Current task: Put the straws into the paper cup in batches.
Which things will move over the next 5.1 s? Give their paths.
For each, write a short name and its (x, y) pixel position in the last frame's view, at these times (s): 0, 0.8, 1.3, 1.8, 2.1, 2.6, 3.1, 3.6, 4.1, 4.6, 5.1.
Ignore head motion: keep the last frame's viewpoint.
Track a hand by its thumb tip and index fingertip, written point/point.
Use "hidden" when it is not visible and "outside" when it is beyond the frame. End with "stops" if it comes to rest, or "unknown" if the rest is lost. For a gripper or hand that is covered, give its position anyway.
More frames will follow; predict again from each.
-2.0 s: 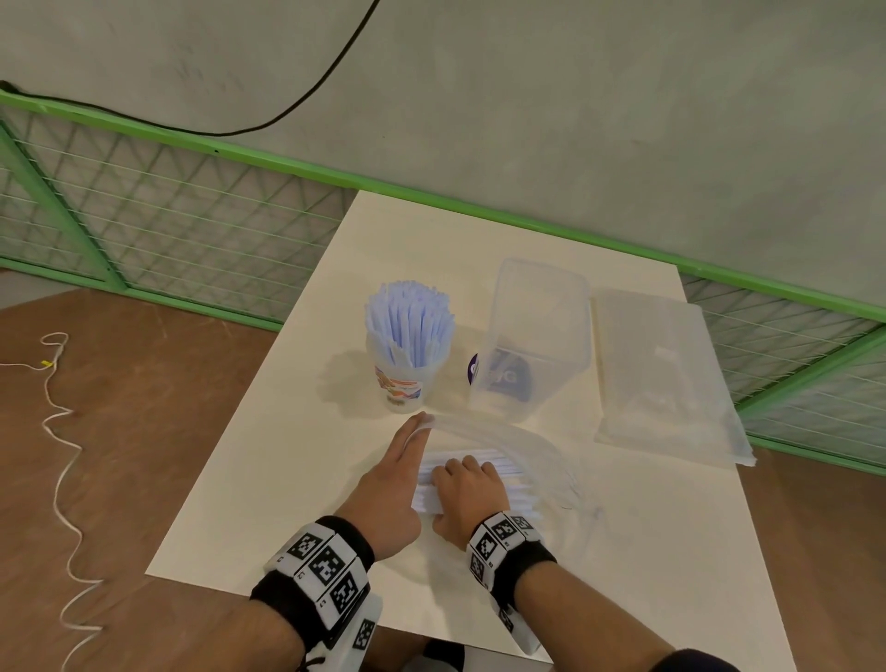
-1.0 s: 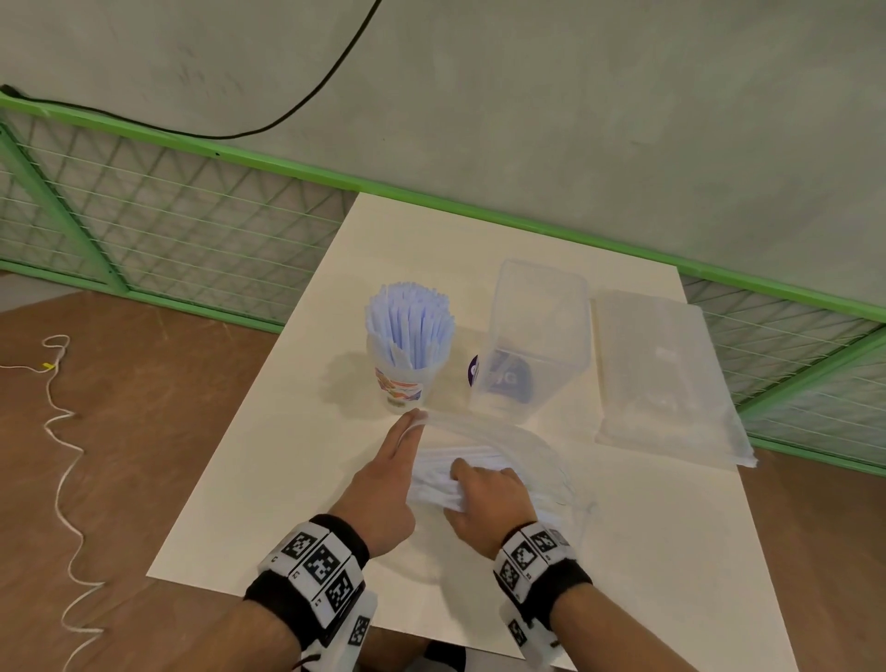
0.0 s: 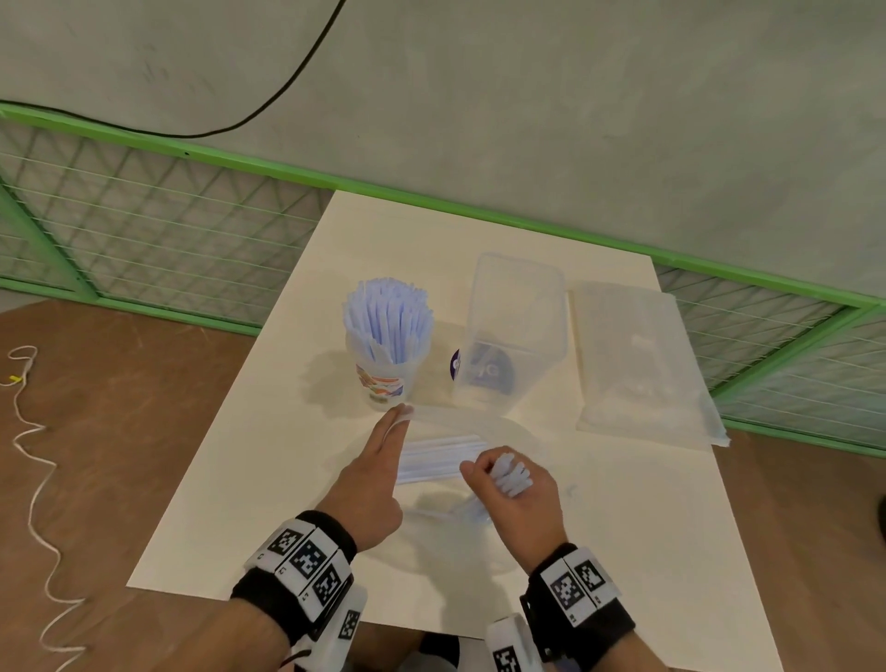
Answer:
first bunch of pale blue wrapped straws: (498, 488) (504, 495) (476, 294) (406, 297) (394, 314) hidden hidden hidden hidden hidden hidden
right hand: (466, 467)/(479, 482) (476, 504)/(490, 519) (451, 286)/(459, 286) (375, 300)/(396, 296) (377, 331)/(396, 235) (405, 342)/(402, 290) (382, 363)/(368, 299) (379, 367)/(371, 323) (371, 339)/(366, 303) (374, 318)/(367, 268) (387, 316)/(373, 308)

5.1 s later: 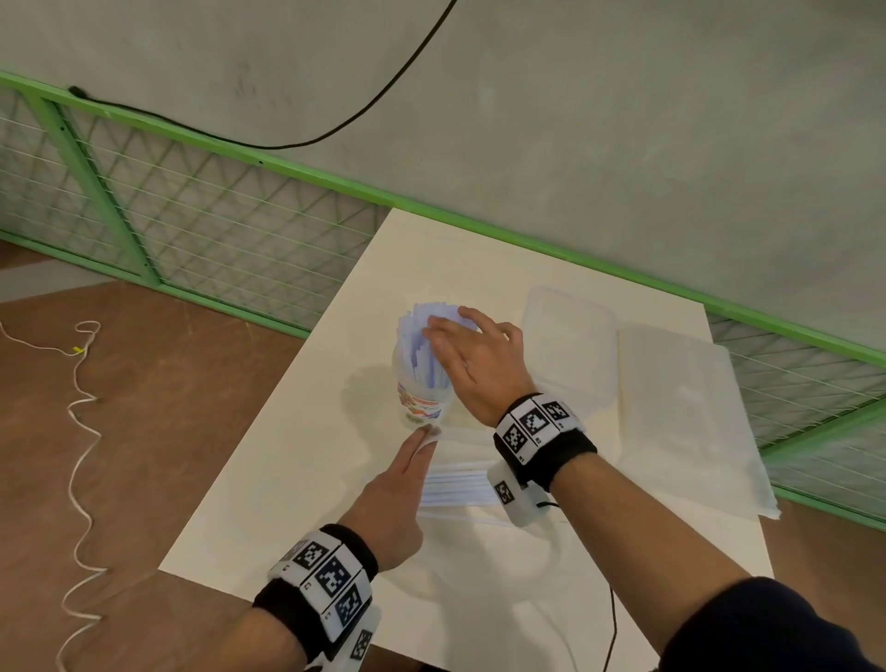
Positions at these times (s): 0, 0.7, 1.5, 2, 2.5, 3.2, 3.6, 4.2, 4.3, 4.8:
second bunch of pale blue wrapped straws: (471, 485) (482, 498) (481, 518) (511, 504) (516, 507) (533, 512) (529, 516) (620, 464) (585, 486) (600, 488)
thin clear plastic straw package: (483, 520) (506, 509) (507, 510) (492, 516) (498, 519) (504, 519) (502, 523) (470, 542) (465, 548) (478, 531)
left hand: (404, 513)/(439, 428) (417, 523)/(456, 434) (410, 522)/(447, 431) (403, 512)/(437, 422) (410, 512)/(446, 425) (415, 515)/(452, 427) (435, 530)/(473, 454) (383, 598)/(402, 591) (374, 618)/(388, 612) (435, 550)/(442, 538)
right hand: (439, 341)/(424, 330) (441, 513)/(433, 478) (434, 517)/(439, 503) (474, 495)/(491, 504) (483, 484)/(499, 507) (492, 492)/(513, 502) (500, 511)/(521, 535) (596, 446)/(599, 447) (566, 471)/(568, 472) (580, 474)/(581, 482)

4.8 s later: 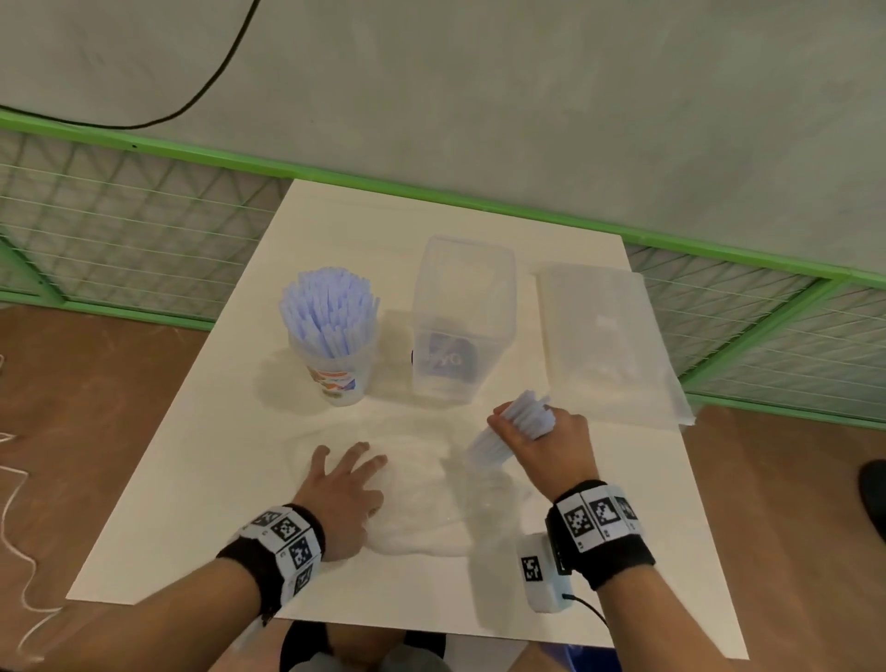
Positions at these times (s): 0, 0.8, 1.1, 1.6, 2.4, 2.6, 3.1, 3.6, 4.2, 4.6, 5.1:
second bunch of pale blue wrapped straws: (512, 427) (437, 307) (362, 275) (356, 267) (333, 294) (331, 297) (312, 302) hidden hidden hidden hidden
left hand: (366, 519)/(376, 506) (341, 337)/(354, 285) (343, 316)/(364, 298) (336, 305)/(355, 294) (332, 297)/(357, 292) (323, 285)/(350, 271) (292, 301)/(302, 256) (314, 308)/(323, 276) (310, 332)/(334, 316) (311, 355)/(322, 305) (322, 318)/(335, 299)
right hand: (492, 418)/(496, 425) (432, 292)/(429, 293) (358, 258)/(360, 258) (356, 259)/(358, 259) (316, 287)/(336, 290) (309, 301)/(329, 285) (317, 316)/(347, 227) (352, 309)/(343, 295) (352, 355)/(335, 299) (338, 326)/(325, 293) (350, 320)/(343, 312)

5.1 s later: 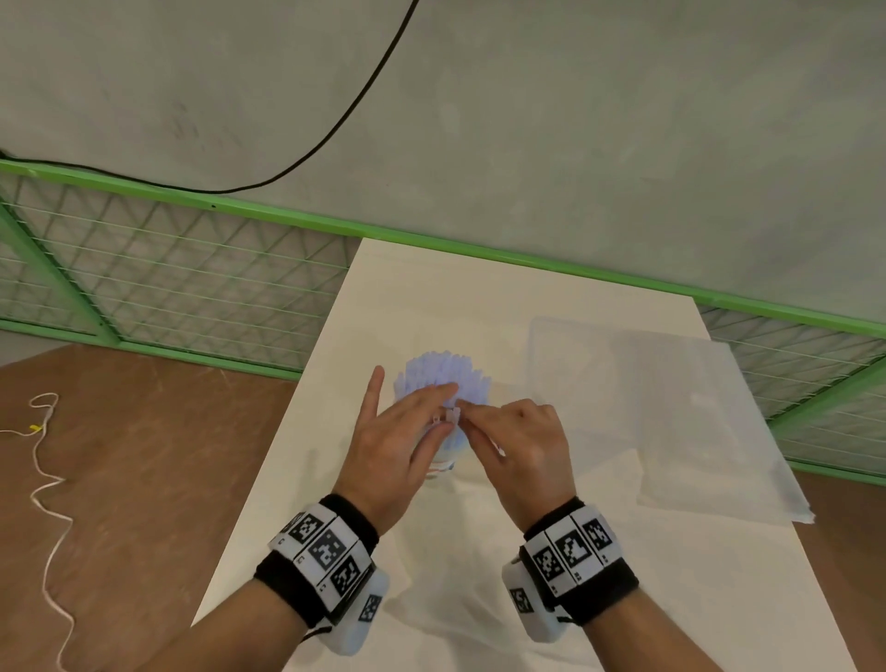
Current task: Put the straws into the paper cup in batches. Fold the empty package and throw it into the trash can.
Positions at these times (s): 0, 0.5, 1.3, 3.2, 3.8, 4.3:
left hand: (447, 419)/(455, 395) (445, 429)/(457, 413) (428, 427)/(438, 393) unknown

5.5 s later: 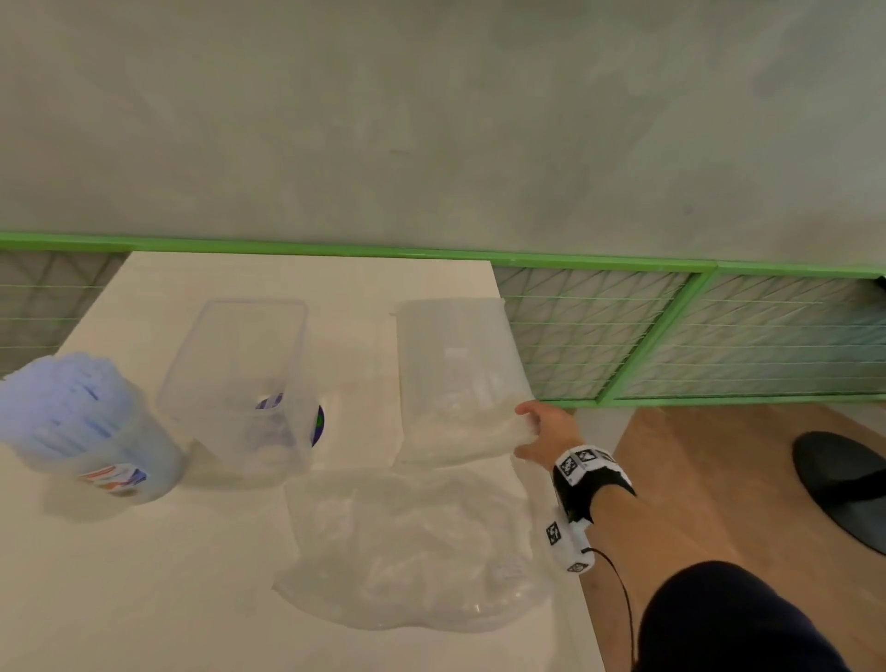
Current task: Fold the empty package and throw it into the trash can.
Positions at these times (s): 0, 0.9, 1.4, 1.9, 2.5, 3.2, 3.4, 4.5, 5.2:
frosted zip bag of clear straws: hidden hidden hidden hidden (181, 529) (211, 517) (200, 513) (183, 533) (223, 508)

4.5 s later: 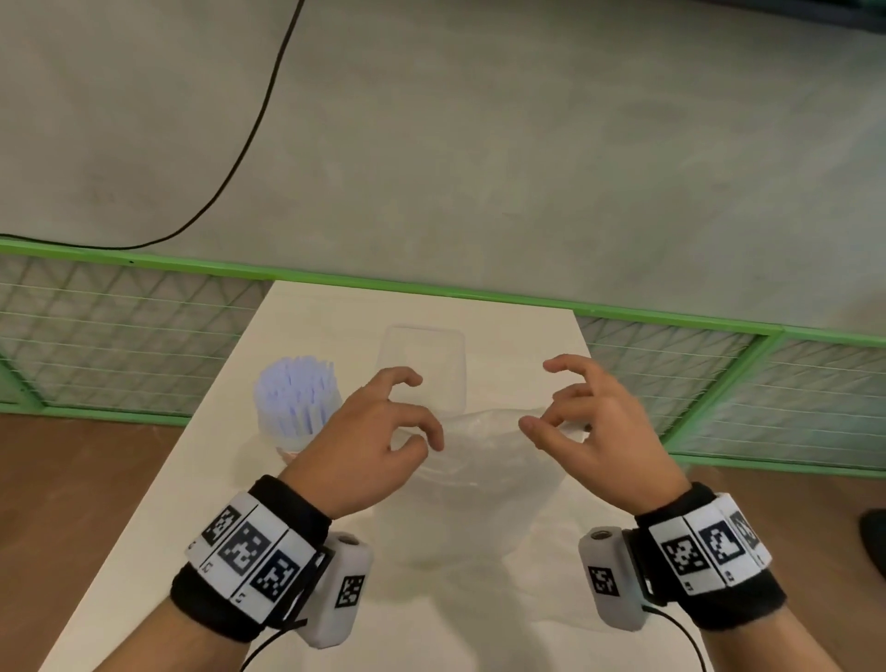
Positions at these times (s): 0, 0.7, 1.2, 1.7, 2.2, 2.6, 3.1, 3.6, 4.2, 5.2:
frosted zip bag of clear straws: (465, 482) (462, 475) (461, 481) (460, 501) (455, 499) (448, 494) (444, 484) (442, 478) (445, 480) (446, 508)
left hand: (424, 436)/(445, 445) (394, 424)/(409, 411) (428, 445)/(437, 421) (405, 461)/(430, 473) (378, 476)/(393, 470) (401, 500)/(402, 475) (380, 486)/(403, 482) (405, 501)/(405, 502) (410, 516)/(389, 486) (437, 584)/(413, 478)
right hand: (522, 426)/(537, 446) (526, 442)/(522, 433) (485, 437)/(469, 422) (486, 425)/(480, 446) (528, 502)/(529, 470) (515, 504)/(508, 468) (492, 516)/(498, 471) (485, 503)/(485, 493) (470, 533)/(487, 522) (456, 584)/(468, 474)

